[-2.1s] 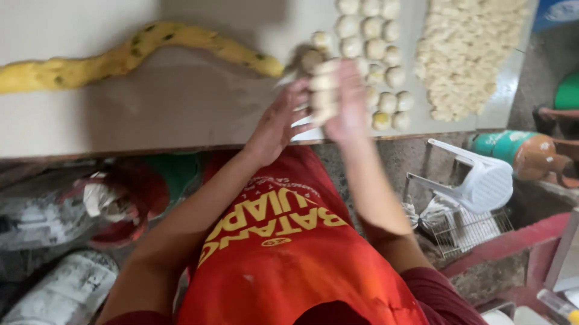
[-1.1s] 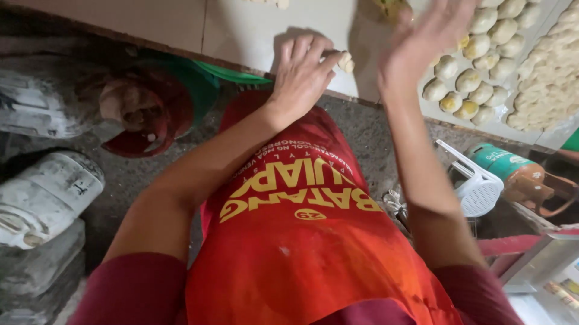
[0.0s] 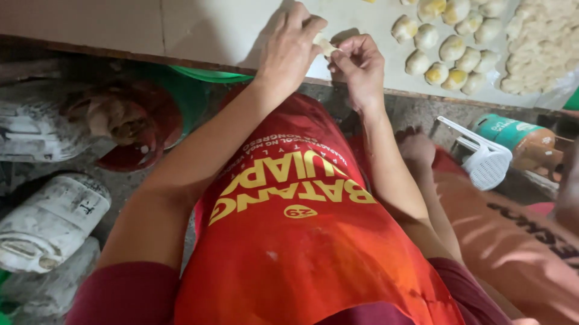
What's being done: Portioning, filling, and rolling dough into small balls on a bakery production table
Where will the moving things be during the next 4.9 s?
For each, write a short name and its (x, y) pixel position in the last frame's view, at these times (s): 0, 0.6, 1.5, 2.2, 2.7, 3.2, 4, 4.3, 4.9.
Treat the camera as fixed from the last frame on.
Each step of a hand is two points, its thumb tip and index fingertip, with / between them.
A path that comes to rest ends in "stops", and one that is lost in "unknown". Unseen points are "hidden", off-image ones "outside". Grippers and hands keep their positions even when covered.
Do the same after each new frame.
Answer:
pale dough wrapper: (325, 47) (337, 50) (322, 48) (312, 52) (325, 47) (336, 44) stops
left hand: (322, 47)/(321, 26) (341, 55)/(344, 43) (327, 45)/(326, 34) (297, 73)/(303, 27) (317, 86)/(316, 31) (326, 106)/(342, 47) (284, 65)/(291, 41) (281, 71)/(288, 51) (284, 63)/(289, 40)
right hand: (335, 51)/(343, 49) (345, 59)/(347, 53) (341, 39)/(339, 40) (324, 2)/outside unknown

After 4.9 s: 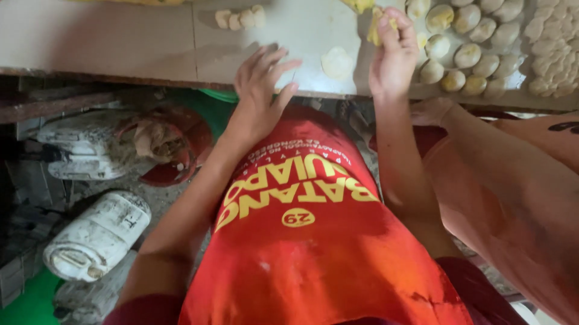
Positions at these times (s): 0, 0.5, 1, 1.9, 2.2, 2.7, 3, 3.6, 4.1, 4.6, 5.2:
small lump of yellow filling: (378, 29) (368, 38) (343, 41) (380, 62) (340, 64) (342, 67) (340, 67) (335, 69) (334, 63) (339, 67) hidden
left hand: (294, 84)/(297, 64) outside/(379, 7) outside (351, 3)/outside (325, 57)/(337, 40) (334, 78)/(335, 64) (326, 75)/(339, 60) (336, 67)/(333, 61) (328, 66)/(333, 59) (312, 70)/(323, 50) (325, 56)/(330, 33)

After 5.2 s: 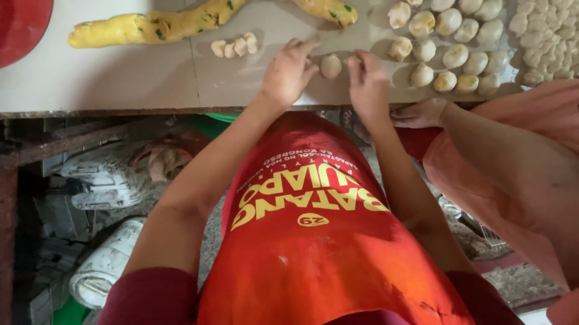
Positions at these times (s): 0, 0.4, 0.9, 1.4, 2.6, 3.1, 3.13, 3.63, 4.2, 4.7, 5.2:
pale dough wrapper: (331, 66) (340, 56) (398, 68) hidden hidden hidden hidden (397, 59) hidden hidden hidden
filled pale dough ball: (400, 49) (400, 49) (400, 49) (401, 39) outside hidden hidden hidden hidden hidden hidden
left hand: (316, 67)/(319, 45) (329, 66)/(335, 39) (301, 85)/(304, 71) (283, 95)/(286, 80) (241, 27)/(245, 7) (234, 30)/(235, 10) (233, 28)/(235, 9) (269, 13)/outside (254, 15)/(263, 1) (260, 21)/(266, 9) (247, 25)/(254, 9)
right hand: (350, 62)/(351, 56) (340, 73)/(337, 44) (383, 63)/(414, 49) (393, 42)/(409, 30) outside outside outside (389, 67)/(402, 42) (389, 13)/outside (389, 12)/outside unknown

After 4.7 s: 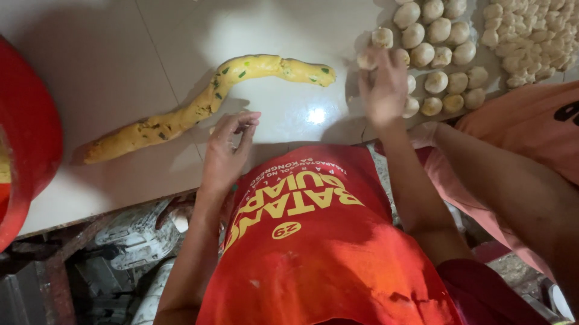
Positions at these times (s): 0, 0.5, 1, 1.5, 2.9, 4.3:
left hand: (253, 129)/(257, 116) (243, 133)/(246, 121) (246, 128)/(238, 125) (251, 140)/(249, 137) (247, 208)/(248, 218) (245, 212)/(250, 208)

